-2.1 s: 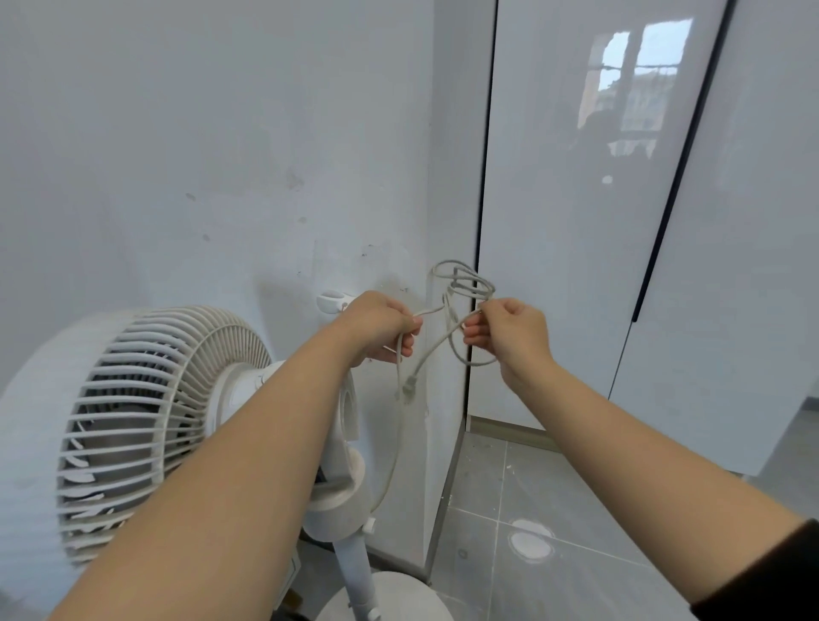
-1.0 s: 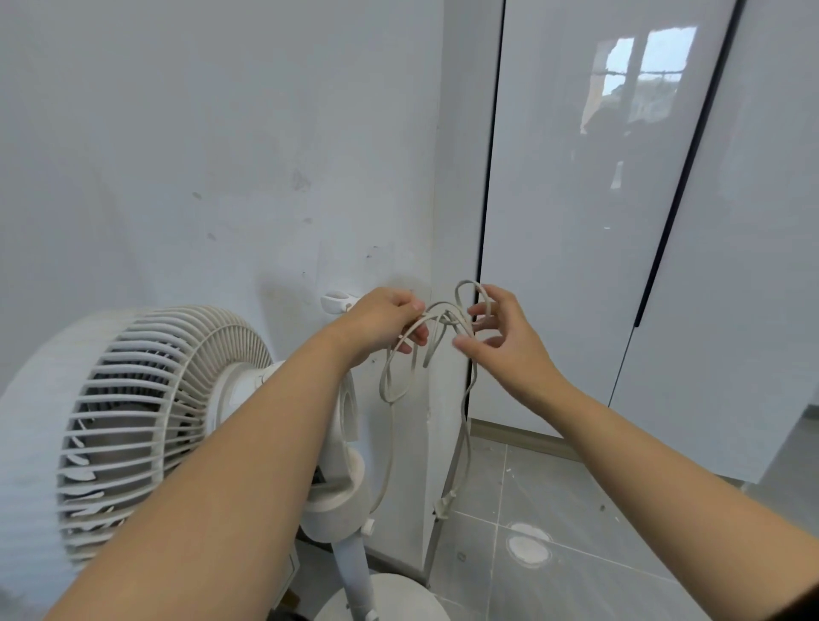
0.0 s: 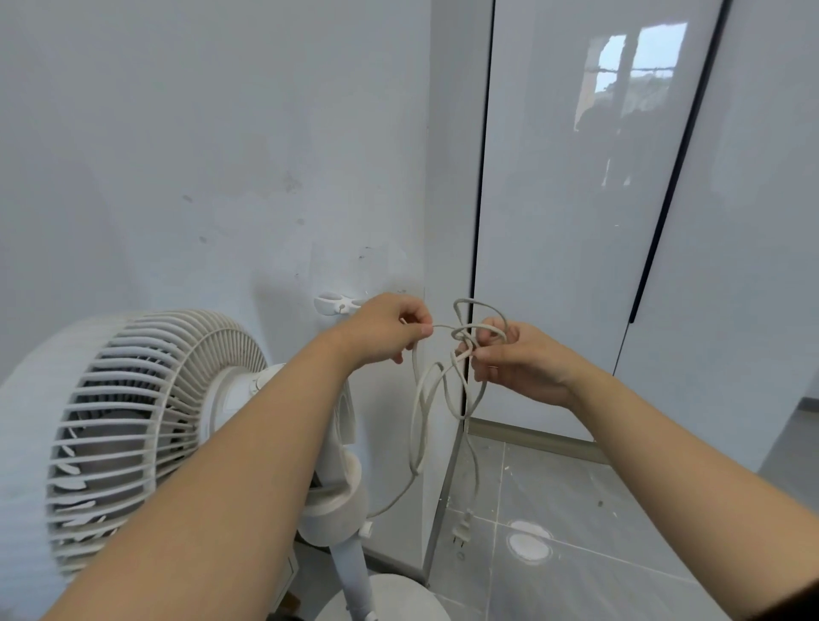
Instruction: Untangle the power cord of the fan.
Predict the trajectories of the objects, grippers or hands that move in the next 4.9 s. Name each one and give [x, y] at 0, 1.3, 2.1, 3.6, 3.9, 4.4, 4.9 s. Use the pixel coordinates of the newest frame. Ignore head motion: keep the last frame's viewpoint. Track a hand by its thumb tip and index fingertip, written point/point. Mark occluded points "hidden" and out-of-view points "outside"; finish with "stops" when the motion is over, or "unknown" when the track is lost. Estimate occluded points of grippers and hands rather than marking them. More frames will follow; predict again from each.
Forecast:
white power cord with plug: [458, 348] [458, 348] [466, 420] [433, 338] [424, 322] [467, 312] [426, 302]
left hand: [427, 325]/[429, 334] [423, 314]/[430, 328] [380, 291]/[398, 305] [413, 343]/[420, 355] [405, 335]/[410, 347] [431, 378]/[427, 392] [408, 310]/[407, 337]
right hand: [467, 365]/[486, 344] [470, 316]/[469, 335] [536, 343]/[511, 356] [447, 416]/[424, 392] [448, 361]/[441, 378] [539, 237]/[516, 259] [463, 371]/[453, 373]

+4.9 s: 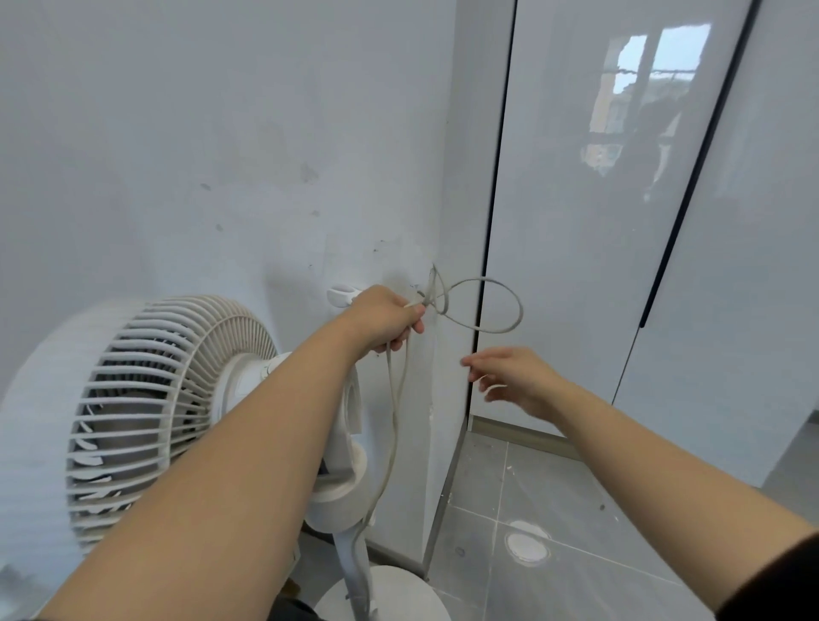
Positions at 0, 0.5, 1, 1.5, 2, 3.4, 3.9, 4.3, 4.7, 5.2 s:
white power cord with plug: [439, 297] [460, 290] [507, 297] [459, 313] [457, 307] [442, 308] [486, 374] [483, 327] [480, 339] [430, 392]
left hand: [421, 304]/[419, 331] [427, 317]/[413, 327] [451, 373]/[445, 384] [432, 311]/[430, 328] [430, 313]/[434, 322] [420, 309]/[416, 321] [459, 353]/[456, 376] [415, 304]/[419, 320] [400, 296]/[402, 307] [418, 301]/[410, 315]
right hand: [472, 367]/[463, 369] [466, 316]/[460, 323] [552, 269]/[549, 268] [451, 380]/[442, 384] [459, 337]/[452, 344] [450, 317]/[450, 332] [522, 252]/[507, 268] [534, 355]/[528, 366] [568, 346]/[563, 354] [444, 297]/[442, 317]

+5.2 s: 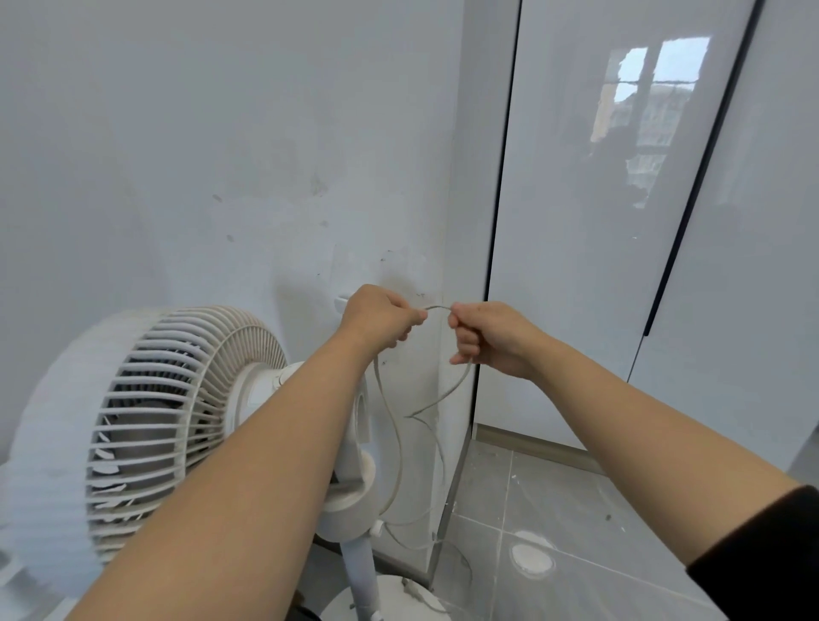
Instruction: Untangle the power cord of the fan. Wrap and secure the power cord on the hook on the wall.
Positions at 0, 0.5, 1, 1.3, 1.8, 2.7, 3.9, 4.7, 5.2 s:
white power cord with plug: [438, 399] [483, 404] [415, 363] [399, 397] [384, 400] [321, 407] [400, 298] [344, 283] [351, 298]
white pedestal fan: [210, 394] [210, 394] [279, 439] [280, 438] [287, 429] [206, 449] [136, 372] stops
left hand: [425, 310]/[417, 324] [422, 353]/[424, 361] [348, 442]/[391, 358] [361, 433]/[377, 341] [354, 434]/[363, 373] [280, 434]/[272, 372] [337, 321]/[343, 334] [329, 312]/[331, 313] [336, 319]/[328, 324]
right hand: [451, 306]/[449, 326] [521, 312]/[504, 322] [458, 397]/[425, 404] [379, 482]/[365, 458] [344, 509]/[337, 461] [275, 506]/[266, 463] [435, 292]/[421, 286] [378, 305]/[369, 285] [387, 304]/[380, 296]

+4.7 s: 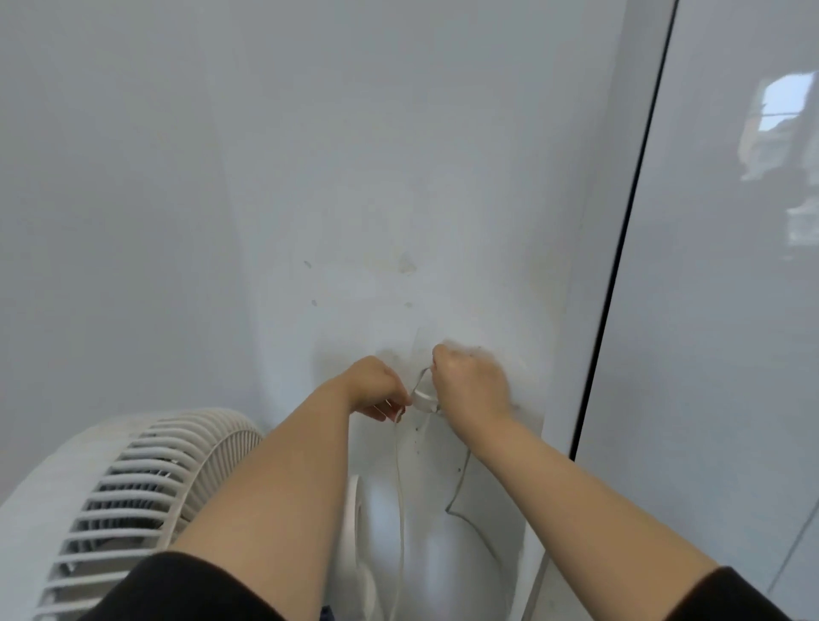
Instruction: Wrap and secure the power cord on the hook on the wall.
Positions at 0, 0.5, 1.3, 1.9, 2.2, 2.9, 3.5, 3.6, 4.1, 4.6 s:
white power cord with plug: [422, 375] [429, 392] [419, 505] [411, 439] [407, 421] [412, 455] [409, 467] [410, 467] stops
left hand: [402, 405]/[404, 408] [410, 411]/[400, 418] [402, 434]/[409, 442] [384, 438]/[396, 421] [379, 432]/[399, 415] [396, 394]/[391, 403] [402, 378]/[388, 386] [402, 377]/[388, 384] [409, 367]/[384, 375] [388, 335]/[401, 350]
right hand: [460, 407]/[452, 386] [470, 406]/[464, 401] [473, 443]/[473, 460] [443, 431]/[429, 434] [438, 417]/[426, 418] [481, 424]/[477, 411] [439, 423]/[447, 405] [449, 419]/[447, 409] [460, 419]/[448, 414] [428, 395]/[442, 412]

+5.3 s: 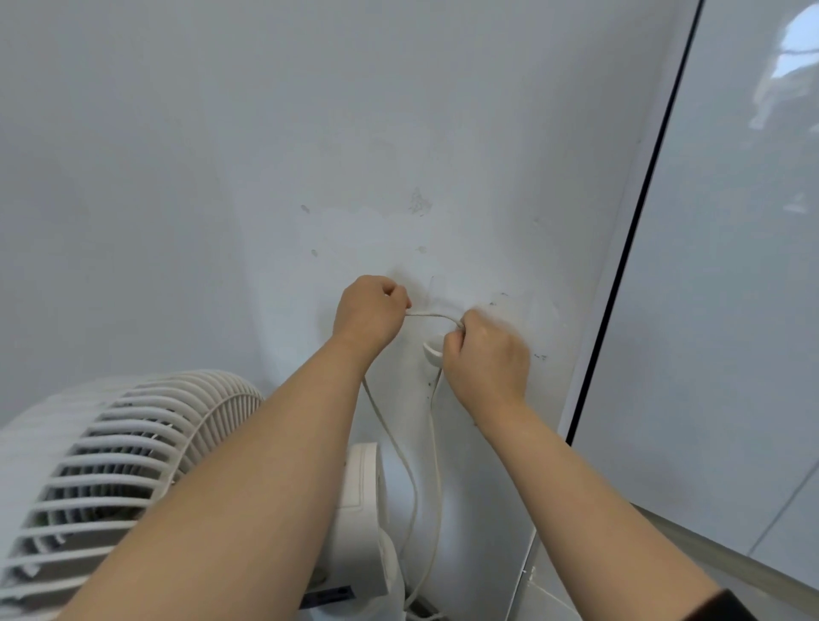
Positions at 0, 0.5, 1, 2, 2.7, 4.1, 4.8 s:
white power cord with plug: [435, 315] [447, 326] [474, 306] [463, 400] [440, 442] [466, 442] [453, 432]
left hand: [392, 290]/[408, 306] [402, 289]/[414, 315] [416, 288]/[428, 323] [442, 304]/[442, 337] [432, 305]/[425, 335] [429, 432]/[420, 452] [407, 422]/[409, 436]
right hand: [468, 335]/[469, 351] [490, 336]/[479, 338] [525, 297]/[516, 333] [486, 344]/[502, 357] [483, 335]/[492, 362] [437, 365]/[441, 381] [521, 385]/[518, 400]

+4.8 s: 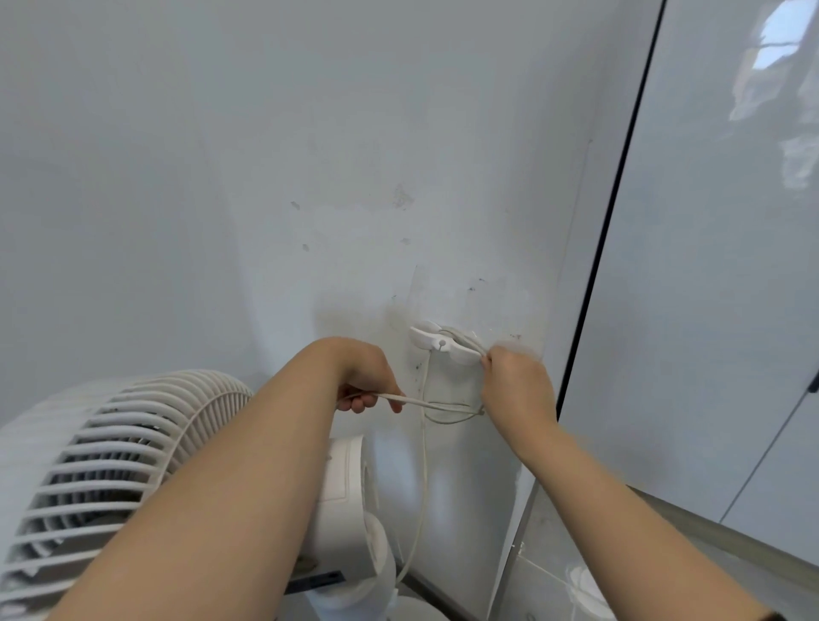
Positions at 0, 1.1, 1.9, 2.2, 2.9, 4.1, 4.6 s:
white power cord with plug: [438, 407] [426, 417] [479, 336] [480, 330] [486, 302] [487, 506] [436, 469]
left hand: [396, 399]/[398, 412] [406, 402]/[389, 412] [427, 332]/[435, 358] [446, 333]/[456, 359] [430, 316]/[429, 345] [465, 350]/[485, 367] [417, 356]/[426, 371]
right hand: [500, 363]/[497, 377] [439, 401]/[447, 423] [534, 351]/[534, 325] [516, 331]/[515, 354] [562, 302]/[546, 318] [563, 333]/[549, 331] [503, 420]/[480, 406]

